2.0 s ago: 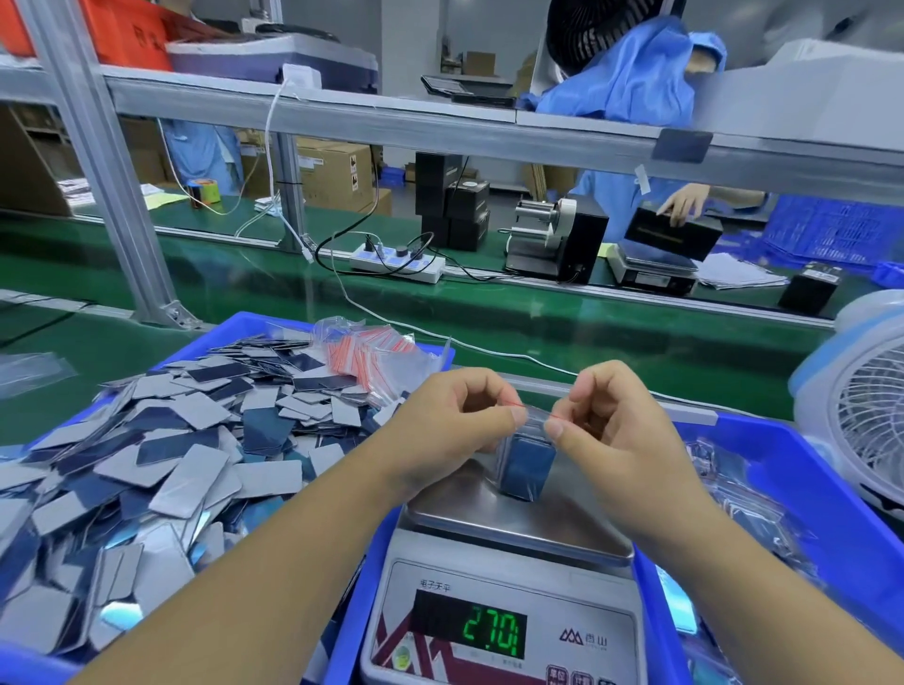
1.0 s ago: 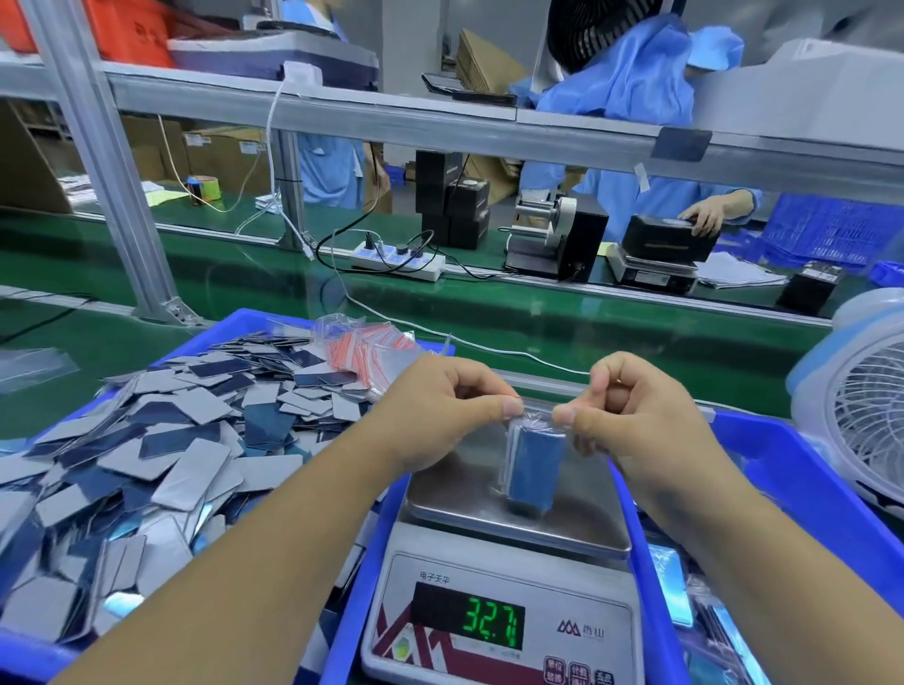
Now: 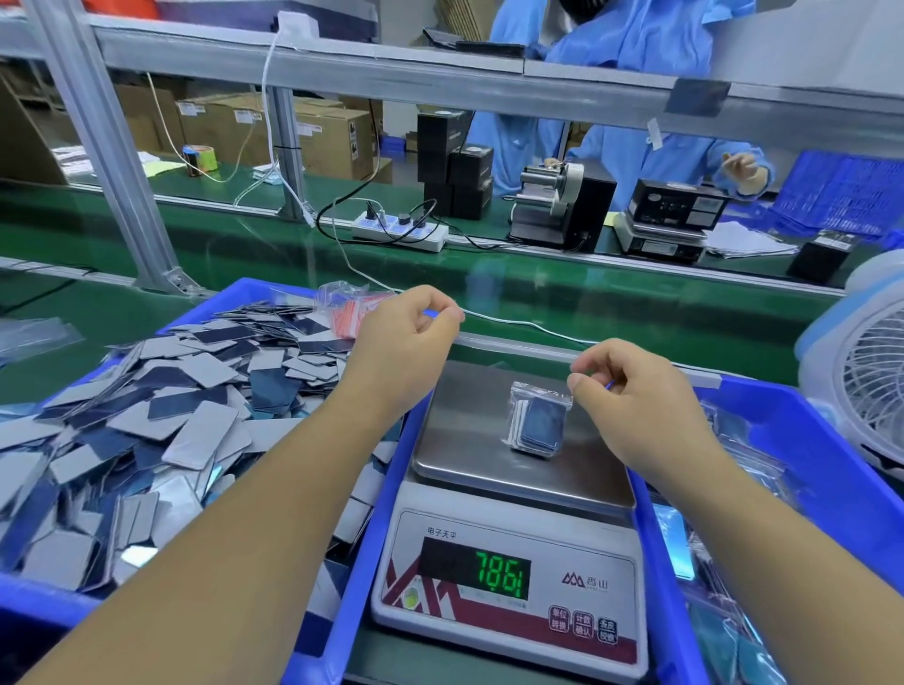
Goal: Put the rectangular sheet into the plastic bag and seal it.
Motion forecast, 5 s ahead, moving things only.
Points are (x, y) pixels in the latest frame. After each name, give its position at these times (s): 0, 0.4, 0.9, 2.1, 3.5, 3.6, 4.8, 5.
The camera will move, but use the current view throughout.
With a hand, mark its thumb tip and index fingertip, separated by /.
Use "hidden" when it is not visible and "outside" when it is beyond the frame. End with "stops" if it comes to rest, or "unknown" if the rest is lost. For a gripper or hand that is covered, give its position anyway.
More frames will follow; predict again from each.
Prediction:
bunch of blue and grey rectangular sheets: hidden hidden hidden hidden hidden hidden (503, 408) (516, 426)
left hand: (447, 311)/(458, 325) (455, 316)/(466, 330) (469, 324)/(488, 335) (362, 439)/(338, 411) (398, 378)/(398, 369) (389, 375)/(394, 366) (514, 376)/(513, 364) (534, 395)/(523, 398)
right hand: (575, 379)/(573, 382) (563, 385)/(564, 393) (522, 423)/(550, 407) (526, 421)/(533, 430) (529, 419)/(529, 436) (530, 419)/(531, 434) (588, 375)/(580, 394) (578, 383)/(574, 401)

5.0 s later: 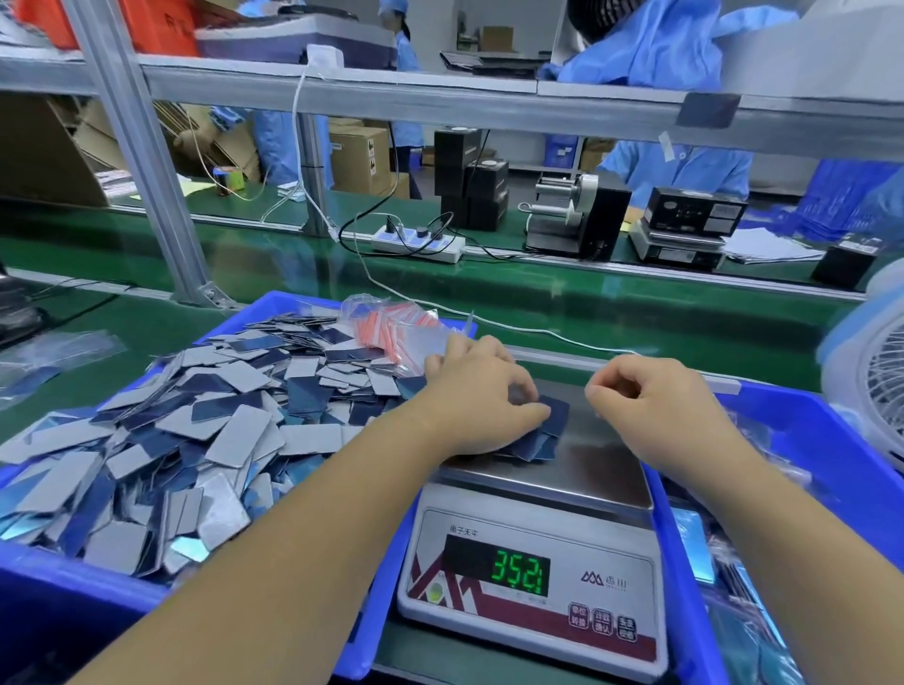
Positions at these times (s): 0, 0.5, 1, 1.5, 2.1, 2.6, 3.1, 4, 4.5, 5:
bunch of blue and grey rectangular sheets: (534, 429) (523, 432) (523, 432) (509, 430) (521, 426) stops
left hand: (550, 399)/(540, 403) (451, 384)/(434, 377) (471, 420)/(449, 402) (452, 404)/(442, 393) (454, 374)/(450, 369) (424, 349)/(420, 344) (416, 343)/(409, 358) (492, 361)/(502, 367) (474, 361)/(487, 368) (483, 393)/(514, 369)
right hand: (594, 387)/(590, 405) (592, 387)/(587, 408) (577, 397)/(575, 415) (509, 451)/(487, 411) (555, 400)/(533, 374) (560, 400)/(546, 395) (558, 403)/(545, 403) (566, 391)/(557, 397) (569, 396)/(562, 407) (568, 421)/(549, 387)

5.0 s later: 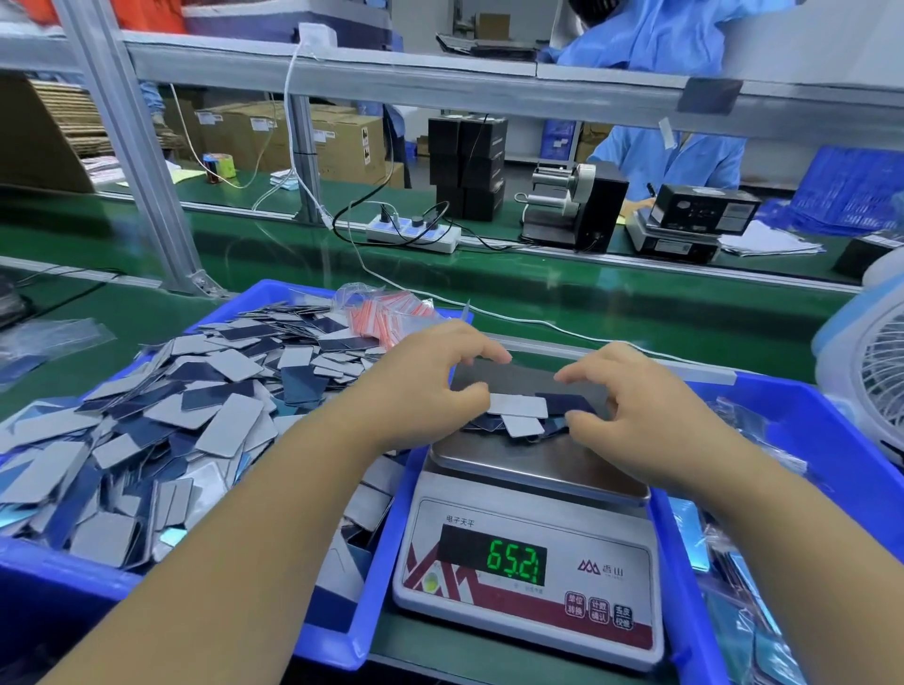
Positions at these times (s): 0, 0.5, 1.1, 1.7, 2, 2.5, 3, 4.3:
left hand: (480, 382)/(512, 357) (463, 396)/(503, 363) (406, 456)/(398, 402) (399, 424)/(402, 399) (405, 339)/(406, 318) (463, 319)/(463, 311) (487, 344)/(485, 339) (523, 346)/(533, 333)
right hand: (566, 410)/(547, 376) (569, 423)/(544, 387) (561, 418)/(541, 390) (557, 416)/(538, 391) (557, 412)/(539, 390) (554, 386)/(554, 373) (541, 387)/(536, 375) (572, 356)/(570, 345)

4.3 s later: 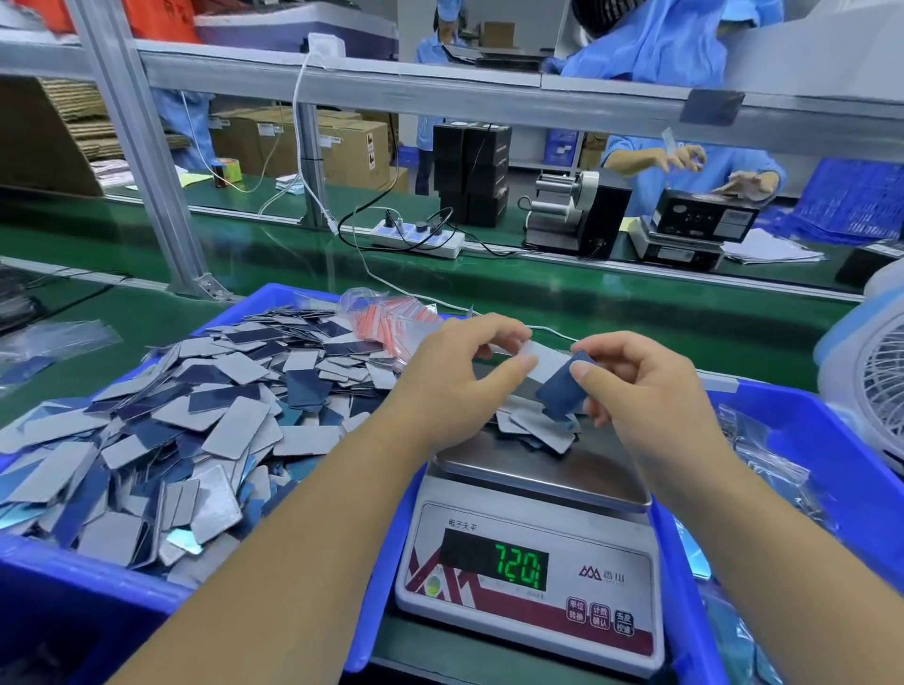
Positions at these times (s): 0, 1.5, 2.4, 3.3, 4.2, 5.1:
bunch of blue and grey rectangular sheets: (534, 425) (534, 425) (542, 448) (550, 402) (550, 396) (555, 394)
left hand: (526, 353)/(536, 340) (510, 396)/(536, 369) (514, 480)/(539, 435) (541, 416)/(537, 411) (516, 383)/(533, 366) (534, 379)/(531, 371)
right hand: (575, 363)/(573, 352) (553, 417)/(551, 393) (537, 500)/(516, 434) (545, 429)/(556, 430) (553, 417)/(553, 407) (553, 416)/(551, 403)

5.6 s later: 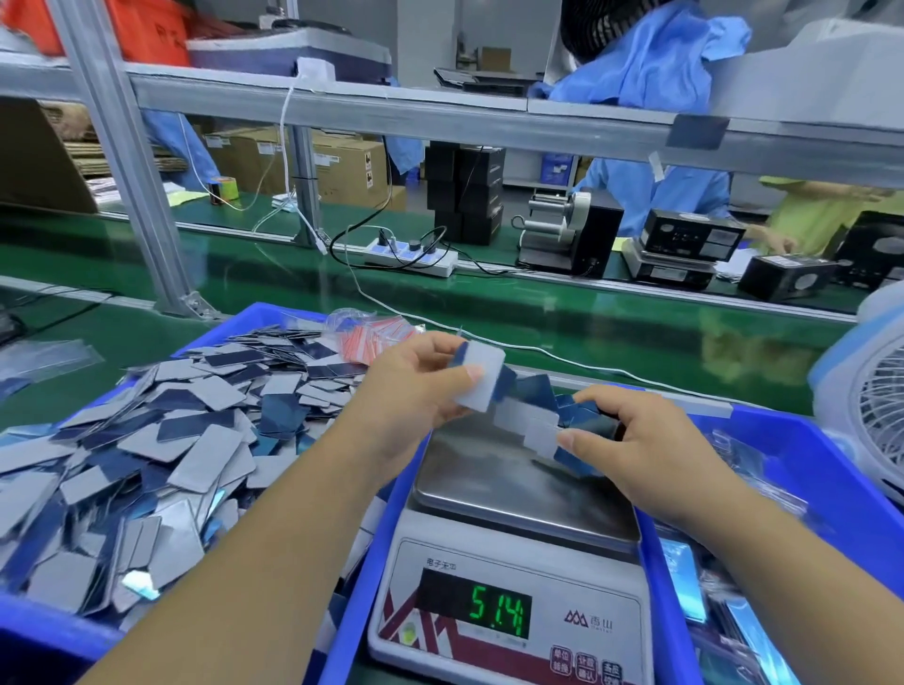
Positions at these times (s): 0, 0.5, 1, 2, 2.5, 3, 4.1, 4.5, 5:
bunch of blue and grey rectangular sheets: (537, 412) (545, 418) (543, 430) (541, 434) (536, 435) (530, 432) (533, 439) stops
left hand: (477, 373)/(477, 355) (504, 412)/(505, 408) (500, 416)/(507, 417) (515, 442)/(496, 396) (526, 442)/(535, 406) (513, 442)/(525, 359) (512, 438)/(537, 385) (522, 438)/(556, 384) (524, 444)/(552, 408)
right hand: (556, 434)/(557, 432) (556, 429)/(549, 419) (538, 448)/(544, 439) (546, 453)/(540, 441) (540, 455)/(523, 425) (527, 454)/(520, 437) (543, 431)/(540, 411) (546, 422)/(536, 412) (539, 428)/(531, 424)

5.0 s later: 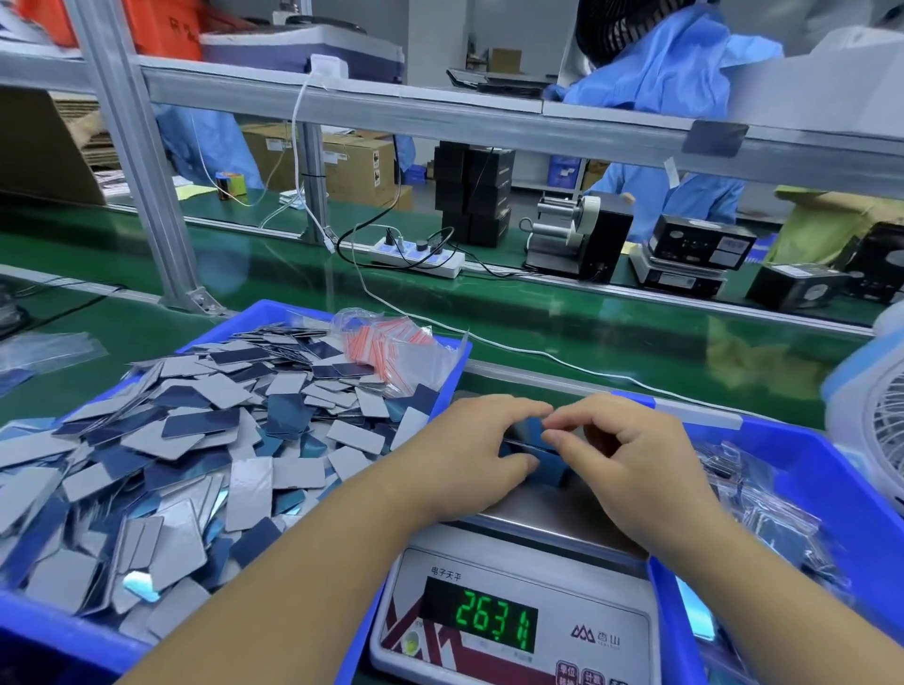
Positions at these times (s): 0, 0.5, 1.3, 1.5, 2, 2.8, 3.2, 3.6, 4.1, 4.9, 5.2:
bunch of blue and grey rectangular sheets: (538, 449) (539, 451) (546, 452) (549, 450) (537, 445) (541, 451) (567, 456) (538, 458) (538, 457) (567, 406) (574, 403)
empty clear zip bag: hidden hidden hidden hidden hidden hidden hidden hidden (432, 336) (529, 370) (524, 358)
left hand: (532, 452)/(562, 416) (532, 453)/(557, 390) (528, 478)/(543, 404) (523, 426)/(549, 418) (518, 397)/(521, 396) (521, 411)/(542, 380) (541, 440)/(578, 362) (428, 378)/(446, 365) (404, 347)/(424, 340) (539, 378)/(533, 378) (552, 436)/(551, 428)
right hand: (548, 436)/(541, 432) (540, 479)/(535, 439) (540, 472)/(523, 432) (545, 470)/(537, 431) (529, 480)/(521, 413) (537, 465)/(541, 448) (539, 469)/(529, 457) (533, 474)/(525, 460) (531, 469)/(529, 456) (565, 423)/(546, 400) (561, 429)/(556, 391)

